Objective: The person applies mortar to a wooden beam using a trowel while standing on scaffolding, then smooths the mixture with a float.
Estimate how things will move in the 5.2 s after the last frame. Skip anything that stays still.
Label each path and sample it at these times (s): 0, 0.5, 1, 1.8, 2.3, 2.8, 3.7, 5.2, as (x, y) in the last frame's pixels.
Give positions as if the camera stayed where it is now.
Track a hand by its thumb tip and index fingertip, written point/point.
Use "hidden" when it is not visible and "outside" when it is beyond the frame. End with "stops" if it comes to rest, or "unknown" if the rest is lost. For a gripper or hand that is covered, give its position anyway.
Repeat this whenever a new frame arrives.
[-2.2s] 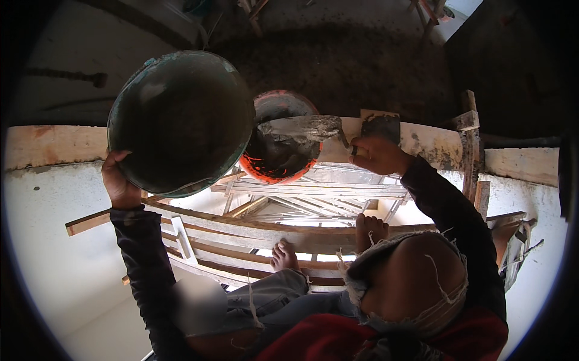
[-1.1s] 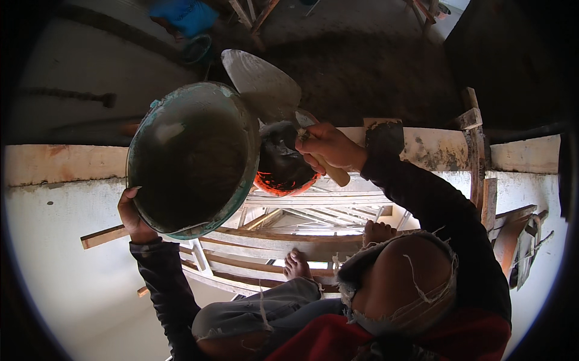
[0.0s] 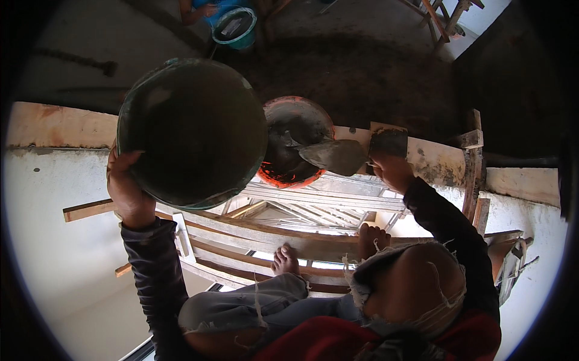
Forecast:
green plastic bucket: (192, 134) (214, 136) (217, 141) (226, 151) (222, 154) (208, 143) (209, 135) (201, 129)
wooden-handled metal trowel: (346, 158) (263, 109) (222, 115) (254, 139) (245, 161) (234, 115) (237, 113) (247, 132)
left hand: (132, 155)/(135, 131) (164, 157)/(162, 130) (160, 144)/(163, 149) (170, 156)/(171, 167) (157, 163)/(162, 154) (169, 152)/(163, 173) (162, 149)/(163, 163) (165, 146)/(164, 160)
right hand: (378, 169)/(376, 161) (323, 150)/(306, 125) (281, 162)/(267, 141) (290, 171)/(279, 154) (279, 184)/(267, 169) (278, 161)/(273, 147) (286, 166)/(277, 146) (288, 156)/(275, 134)

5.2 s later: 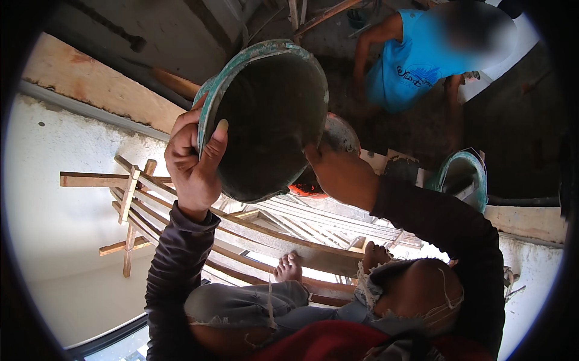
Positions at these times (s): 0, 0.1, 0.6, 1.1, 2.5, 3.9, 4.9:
green plastic bucket: (262, 120) (263, 123) (267, 118) (274, 123) (243, 129) (257, 136) (270, 136)
wooden-handled metal trowel: (288, 135) (291, 138) (295, 118) (296, 131) (327, 154) (334, 143) (292, 152)
left hand: (221, 127)/(215, 141) (222, 129)/(219, 142) (230, 128)/(218, 148) (253, 140)/(236, 154) (179, 124)/(189, 114) (201, 124)/(209, 119) (218, 124)/(217, 140)
right hand: (322, 165)/(314, 143) (326, 168)/(317, 147) (325, 153)/(319, 131) (319, 157)/(314, 150) (369, 179)/(351, 189) (373, 197)/(362, 171) (339, 179)/(319, 161)

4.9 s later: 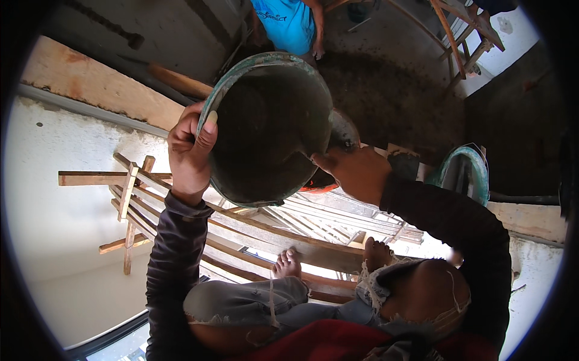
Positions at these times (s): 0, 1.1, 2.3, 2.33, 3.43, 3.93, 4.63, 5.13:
green plastic bucket: (266, 129) (261, 141) (246, 123) (247, 123) (289, 138) (236, 112) (239, 101) (270, 69)
wooden-handled metal trowel: (289, 146) (278, 174) (410, 178) (409, 170) (307, 157) (379, 141) (407, 191) (411, 180)
left hand: (212, 118)/(211, 135) (212, 126)/(210, 141) (155, 116)/(185, 101) (158, 114)/(187, 100) (217, 99)/(226, 116) (157, 108)/(176, 96) (170, 104)/(186, 89) (233, 34)/(235, 48)
right hand: (338, 174)/(317, 155) (314, 190)/(297, 176) (412, 222)/(415, 202) (411, 219)/(414, 198) (346, 154)/(335, 152) (409, 195)/(404, 182) (412, 230)/(415, 222) (391, 227)/(397, 218)

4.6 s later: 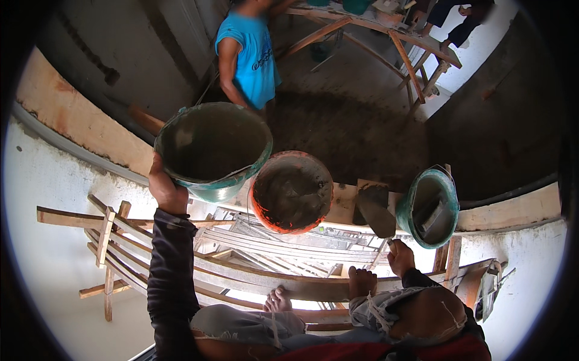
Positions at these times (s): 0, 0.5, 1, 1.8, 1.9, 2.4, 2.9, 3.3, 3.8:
green plastic bucket: (214, 149) (240, 116) (277, 105) (344, 142) stops
wooden-handled metal trowel: (380, 219) (383, 210) (403, 233) (389, 224) (385, 217) (363, 185) (351, 168) (346, 186) (295, 160)
left hand: (155, 153)/(169, 139) (211, 84)/(212, 97) (283, 114)/(263, 82) (301, 39)/(296, 44) outside/(276, 4) (119, 18)/(133, 3) (65, 80)/(79, 47) (70, 113)/(79, 78) (76, 132)/(82, 98)
right hand: (390, 253)/(392, 245) (371, 253)/(375, 245) (386, 270)/(390, 262) (379, 265)/(381, 256) (376, 257)/(379, 247) (382, 235)/(383, 221) (391, 190)/(393, 179) (363, 196)/(371, 196) (321, 169)/(327, 166)

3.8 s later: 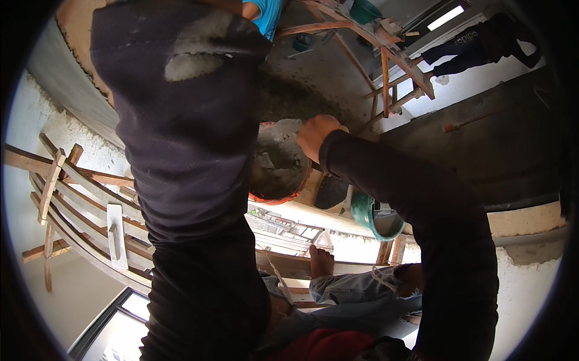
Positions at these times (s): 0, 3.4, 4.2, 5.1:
wooden-handled metal trowel: (288, 132) (288, 164) (292, 165) (302, 165)
right hand: (312, 146)/(316, 145) (313, 166)/(315, 165) (309, 161)/(309, 157) outside/(188, 352)

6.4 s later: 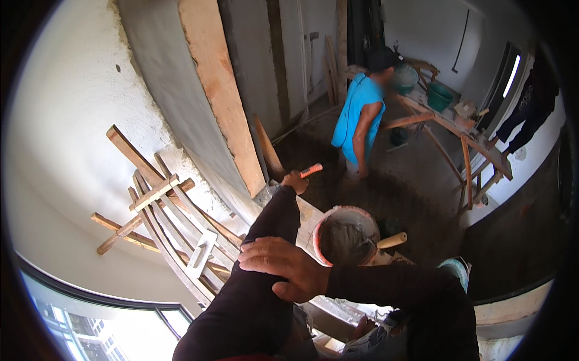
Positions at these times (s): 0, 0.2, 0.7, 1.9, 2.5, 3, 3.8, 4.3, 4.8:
white rectangular plastering float: (201, 254) (201, 254) (201, 254) (201, 254) (203, 256) (252, 217) (460, 240) (450, 304) (452, 284)
left hand: (311, 181)/(299, 175) (302, 176)/(294, 174) (280, 301)/(284, 290) (229, 278)/(224, 270) (206, 260)/(196, 246) (248, 220)/(253, 222) (243, 226)/(262, 251) (246, 234)/(258, 254) (252, 221)/(257, 233)
right hand: (279, 289)/(249, 260) (278, 291)/(256, 259) (264, 344)/(255, 332) (278, 340)/(256, 330) (272, 241)/(271, 236) (265, 227)/(271, 217) (461, 251)/(470, 242) (452, 304)/(459, 304) (451, 303)/(457, 296)

